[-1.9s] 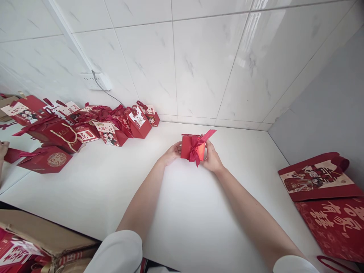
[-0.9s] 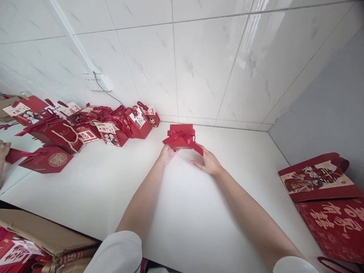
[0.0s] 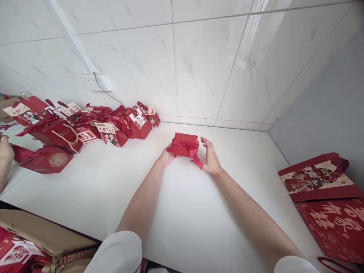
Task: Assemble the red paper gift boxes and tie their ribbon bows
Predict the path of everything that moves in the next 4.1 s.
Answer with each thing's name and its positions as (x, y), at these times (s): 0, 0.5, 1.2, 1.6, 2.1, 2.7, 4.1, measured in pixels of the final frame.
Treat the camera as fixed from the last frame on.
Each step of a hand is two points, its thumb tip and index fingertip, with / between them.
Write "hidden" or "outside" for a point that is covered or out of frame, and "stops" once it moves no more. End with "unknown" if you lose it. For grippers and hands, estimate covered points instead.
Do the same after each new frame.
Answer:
red hexagonal gift box with ribbon bow: (185, 146) (188, 150) (188, 152) (188, 151) (188, 151) (188, 151) (184, 161)
left hand: (175, 142)/(181, 142) (177, 144)/(182, 145) (178, 143)/(185, 144) (179, 143)/(184, 144) (178, 143)/(183, 145) (180, 143)/(184, 144) (187, 172)/(184, 143)
right hand: (192, 161)/(202, 139) (191, 163)/(199, 141) (191, 167)/(199, 140) (191, 165)/(198, 141) (191, 165)/(198, 141) (191, 164)/(198, 142) (200, 152)/(201, 143)

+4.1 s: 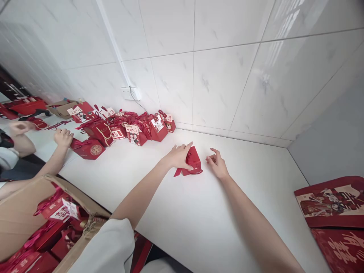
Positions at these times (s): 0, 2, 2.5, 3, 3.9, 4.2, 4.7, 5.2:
cartoon couple gift box with gold loop: (135, 135) (135, 135) (135, 135) (137, 136) (143, 144) (179, 162) (197, 160) (198, 163)
right hand: (209, 157)/(211, 149) (208, 163)/(211, 155) (207, 161)/(209, 154) (206, 159)/(207, 153) (205, 157)/(204, 152) (196, 150)/(197, 134) (205, 150)/(204, 152) (205, 155)/(207, 160)

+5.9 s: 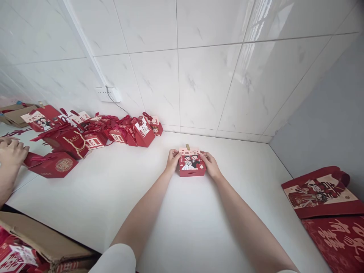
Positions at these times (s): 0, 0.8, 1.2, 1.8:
cartoon couple gift box with gold loop: (191, 163) (189, 155) (190, 155) (191, 152)
left hand: (181, 152)/(177, 152) (180, 149)/(185, 153) (181, 151)/(186, 153) (182, 154)/(182, 154)
right hand: (202, 154)/(199, 155) (193, 166)/(197, 154) stops

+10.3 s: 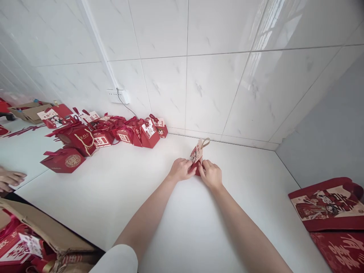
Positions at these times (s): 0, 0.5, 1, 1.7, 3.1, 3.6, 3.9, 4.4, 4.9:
cartoon couple gift box with gold loop: (197, 159) (196, 159) (195, 160) (193, 159) (195, 154) (197, 157) (198, 154) (191, 163) (186, 172)
left hand: (194, 168)/(191, 170) (194, 164)/(192, 167) (193, 163)/(191, 166) (195, 163)/(192, 164) (185, 149)/(188, 149) (184, 144)/(189, 148) (185, 140)/(190, 144) (181, 137)/(183, 144) (189, 145)/(180, 156)
right hand: (201, 164)/(203, 168) (202, 163)/(202, 168) (200, 161)/(201, 163) (200, 161)/(201, 163) (209, 154)/(207, 152) (213, 149)/(208, 155) (216, 146)/(209, 149) (214, 146)/(214, 158) (203, 157)/(199, 154)

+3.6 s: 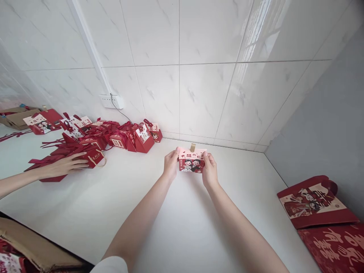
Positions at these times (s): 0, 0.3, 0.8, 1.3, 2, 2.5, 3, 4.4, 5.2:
cartoon couple gift box with gold loop: (191, 161) (192, 159) (184, 167) (179, 176) (179, 182) (180, 184) (200, 196) (194, 185) (187, 194)
left hand: (178, 149)/(183, 153) (179, 145)/(184, 149) (174, 142)/(177, 149) (182, 149)/(174, 161) (182, 152)/(180, 160) (183, 152)/(183, 162) (196, 189)/(200, 182) (194, 158)/(190, 165) (193, 169)/(189, 173)
right hand: (206, 153)/(202, 159) (208, 150)/(202, 153) (205, 150)/(206, 162) (196, 161)/(191, 158) (201, 160)/(197, 149) (205, 163)/(203, 157) (201, 171)/(191, 169) (198, 162)/(201, 166) (197, 170)/(197, 173)

